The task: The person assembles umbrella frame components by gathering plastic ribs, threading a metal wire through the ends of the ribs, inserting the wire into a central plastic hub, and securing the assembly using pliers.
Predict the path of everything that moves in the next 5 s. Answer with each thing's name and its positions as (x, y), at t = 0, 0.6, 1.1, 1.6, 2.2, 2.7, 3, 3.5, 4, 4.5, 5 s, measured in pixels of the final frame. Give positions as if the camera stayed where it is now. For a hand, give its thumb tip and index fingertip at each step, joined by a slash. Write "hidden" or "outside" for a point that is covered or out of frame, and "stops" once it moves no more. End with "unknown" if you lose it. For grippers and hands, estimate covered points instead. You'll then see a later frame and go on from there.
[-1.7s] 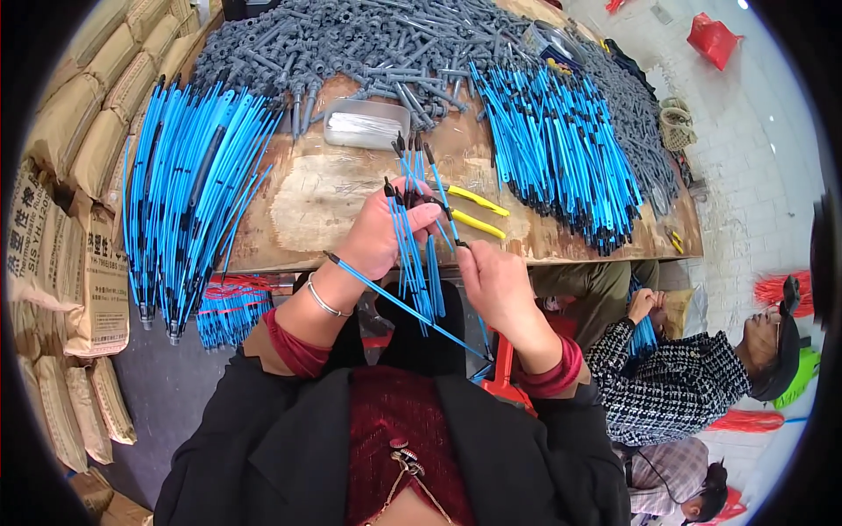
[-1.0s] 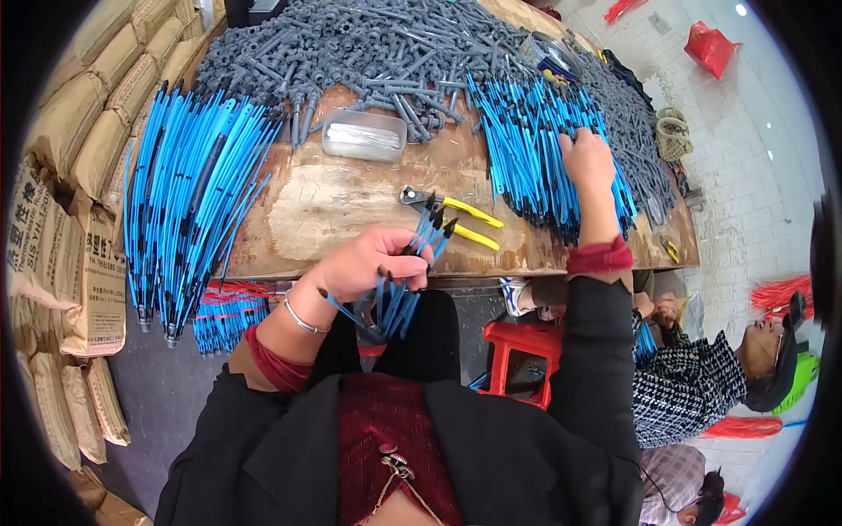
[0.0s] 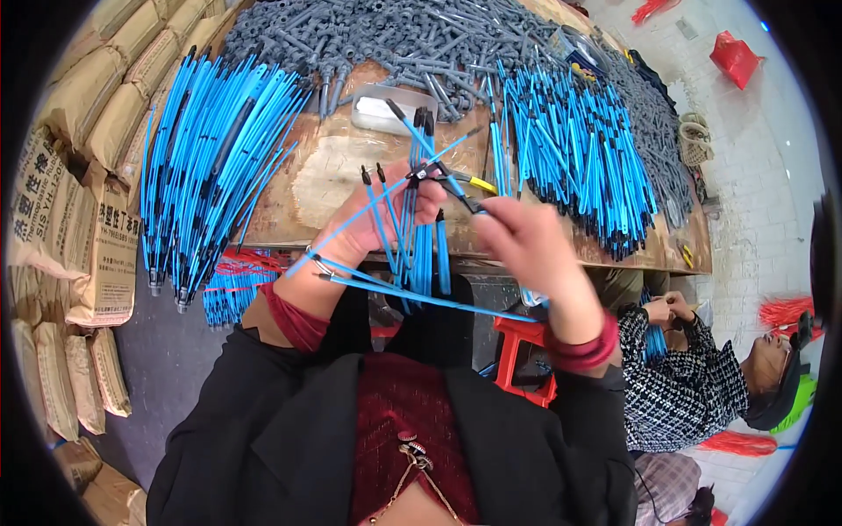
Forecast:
bundle of blue umbrella ribs: (416, 237) (406, 229) (407, 228) (417, 226) (413, 227) (415, 217) (423, 220) (412, 219) (428, 234) (403, 322) (398, 292)
blue umbrella rib: hidden hidden hidden hidden hidden hidden hidden (698, 182) (474, 218) hidden hidden
left hand: (413, 169)/(429, 168) (418, 200)/(430, 190) (410, 172)/(421, 167) (422, 209)/(433, 202) (414, 169)/(426, 166) (412, 173)/(422, 166) (439, 198)/(445, 190) (420, 177)/(428, 171) (428, 184)/(443, 180) (428, 295)/(434, 281) (406, 268)/(413, 256)
right hand: (491, 213)/(491, 211) (492, 116)/(503, 125) (479, 214)/(477, 225) (525, 122)/(543, 120) (487, 216)/(484, 210) (580, 159)/(582, 156) (603, 136)/(613, 140) (661, 112)/(664, 114) (486, 235)/(477, 230) (454, 307)/(448, 300) (408, 259)/(398, 225)

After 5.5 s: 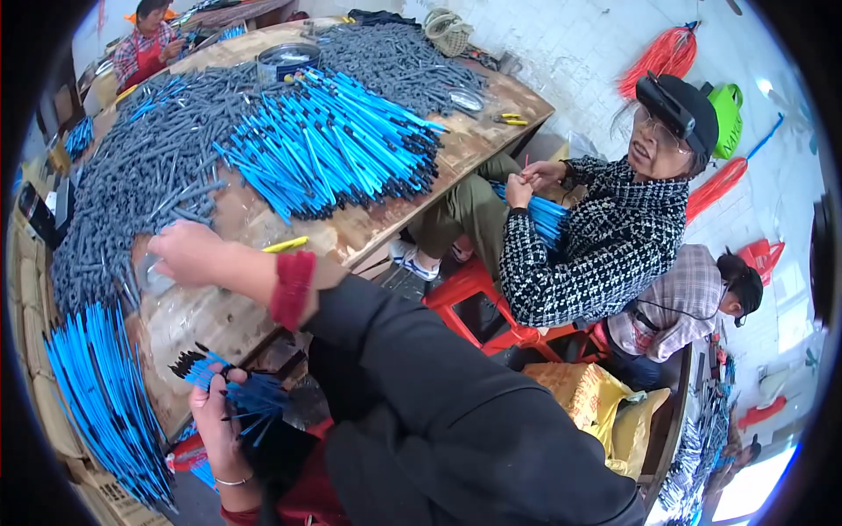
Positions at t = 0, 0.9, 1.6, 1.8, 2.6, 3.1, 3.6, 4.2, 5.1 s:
bundle of blue umbrella ribs: (237, 388) (240, 380) (221, 366) (236, 388) (228, 383) (228, 379) (228, 375) (230, 374) (233, 380)
thin metal wire: hidden hidden hidden (209, 348) (206, 340) (204, 336) (201, 332) (202, 332) (195, 328)
left hand: (218, 379)/(220, 371) (224, 367)/(227, 354) (231, 371)/(230, 353) (235, 372)/(233, 356) (230, 372)/(228, 355) (223, 364)/(225, 347) (228, 364)/(226, 347) stops
right hand: (159, 282)/(158, 271) (160, 255)/(161, 253) (242, 458)/(241, 457) (227, 363)/(225, 361) (237, 403)/(234, 406) (232, 336)/(207, 335) (228, 327)/(205, 326) (225, 327)/(204, 325) (225, 311)/(202, 319)

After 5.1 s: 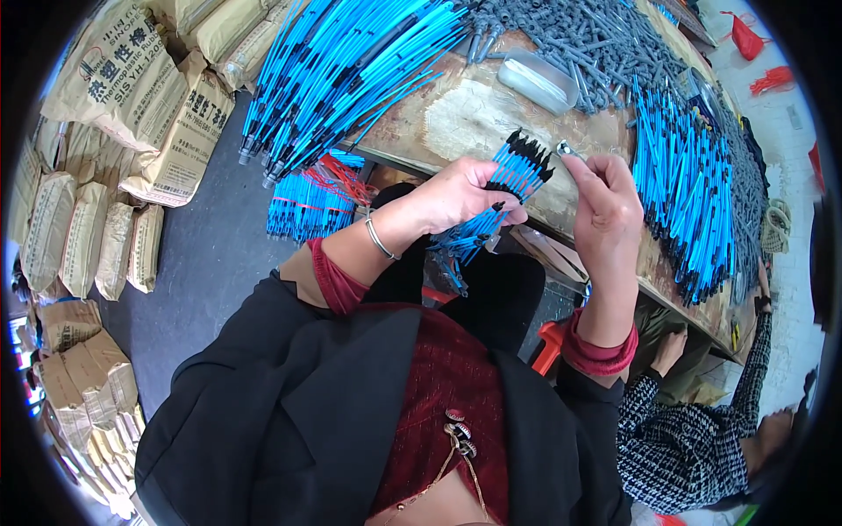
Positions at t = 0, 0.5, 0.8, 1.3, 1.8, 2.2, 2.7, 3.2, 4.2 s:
thin metal wire: (553, 153) (554, 153) (549, 155) (549, 150) (549, 151) (545, 151) (540, 143) (532, 140) (532, 145)
right hand: (586, 184)/(572, 161) (576, 171)/(568, 154) (561, 173)/(559, 154) (568, 167)/(560, 152) (575, 169)/(564, 151) (565, 169)/(559, 154) (565, 163)/(555, 148) (560, 168)/(545, 144) (555, 171)/(544, 148)

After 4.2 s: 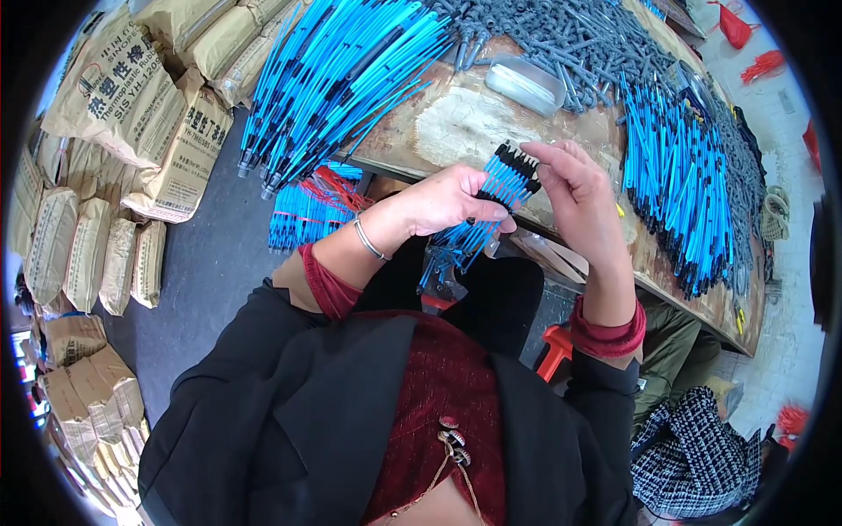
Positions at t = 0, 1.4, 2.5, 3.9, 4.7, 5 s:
bundle of blue umbrella ribs: (484, 210) (463, 211) hidden (473, 221) stops
thin metal wire: (518, 146) (480, 178) hidden (495, 195) (487, 190) (486, 188)
thin metal wire: hidden hidden (556, 201) (549, 191) (545, 184) (545, 180)
left hand: (504, 214)/(517, 205) (484, 208)/(498, 202) unknown
right hand: (542, 170)/(529, 148) (609, 92)/(599, 86) (571, 216)/(574, 209) (570, 197)/(568, 190) (559, 193)/(562, 187) (558, 192)/(562, 187)

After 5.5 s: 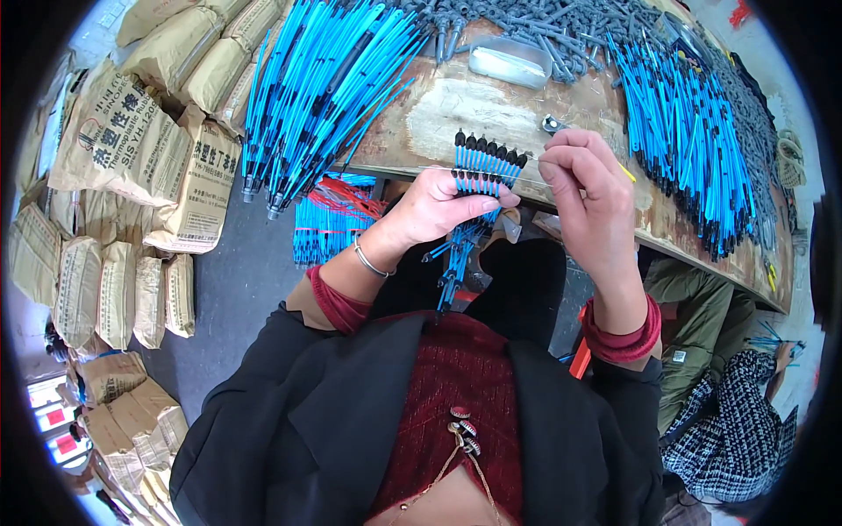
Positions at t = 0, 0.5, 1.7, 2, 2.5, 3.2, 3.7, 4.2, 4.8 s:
bundle of blue umbrella ribs: (476, 205) (475, 208) (477, 211) (481, 212) (484, 205) (494, 188) (501, 131) (472, 252) (486, 232)
thin metal wire: (484, 175) (484, 178) (485, 186) (486, 186) (487, 179) (499, 144) (473, 229) (437, 333) (467, 312)
thin metal wire: (533, 158) (527, 161) (511, 155) (500, 156) (495, 147) (507, 120) (497, 198) (480, 292) (509, 266)
left hand: (492, 204)/(505, 197) (489, 208)/(502, 201) (494, 213)/(511, 204) (498, 215)/(514, 207) (504, 210)/(519, 201) (509, 190)/(520, 179) (530, 56)/(546, 65) (470, 282)/(496, 259) (476, 270)/(502, 249)
right hand: (550, 164)/(551, 160) (540, 168)/(537, 153) (529, 176)/(526, 150) (523, 181)/(520, 152) (521, 171)/(515, 141) (597, 160)/(598, 142) (646, 179)/(651, 152) (589, 56)/(588, 47) (519, 54)/(524, 55)

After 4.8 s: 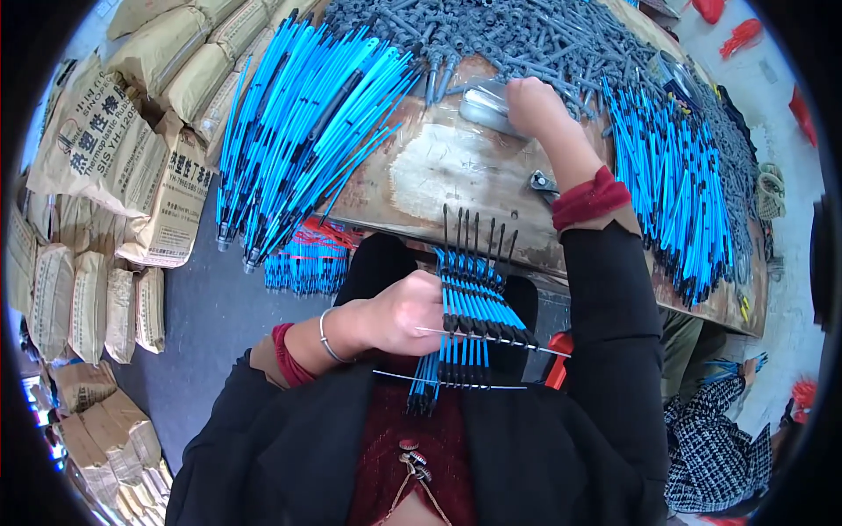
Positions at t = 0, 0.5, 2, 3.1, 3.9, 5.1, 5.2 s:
bundle of blue umbrella ribs: (471, 305) (476, 315) (464, 305) (460, 294) stops
thin metal wire: (450, 383) (456, 384) (442, 367) (440, 350) (439, 344) (442, 336) (443, 336)
thin metal wire: (492, 339) (499, 340) (487, 329) (483, 313) (480, 308) (485, 302) (486, 302)
thin metal wire: hidden hidden (524, 222) (513, 207) (482, 198) (511, 211) (511, 211)
left hand: (460, 344)/(486, 321) (461, 337)/(486, 320) (440, 335)/(476, 311) (460, 325)/(479, 314) (456, 326)/(479, 316) stops
right hand: (514, 99)/(518, 100) (553, 196)/(545, 183) (540, 233)/(536, 223) (531, 218)/(525, 208) (522, 217)/(499, 197) (536, 220)/(516, 211) (536, 220)/(516, 211)

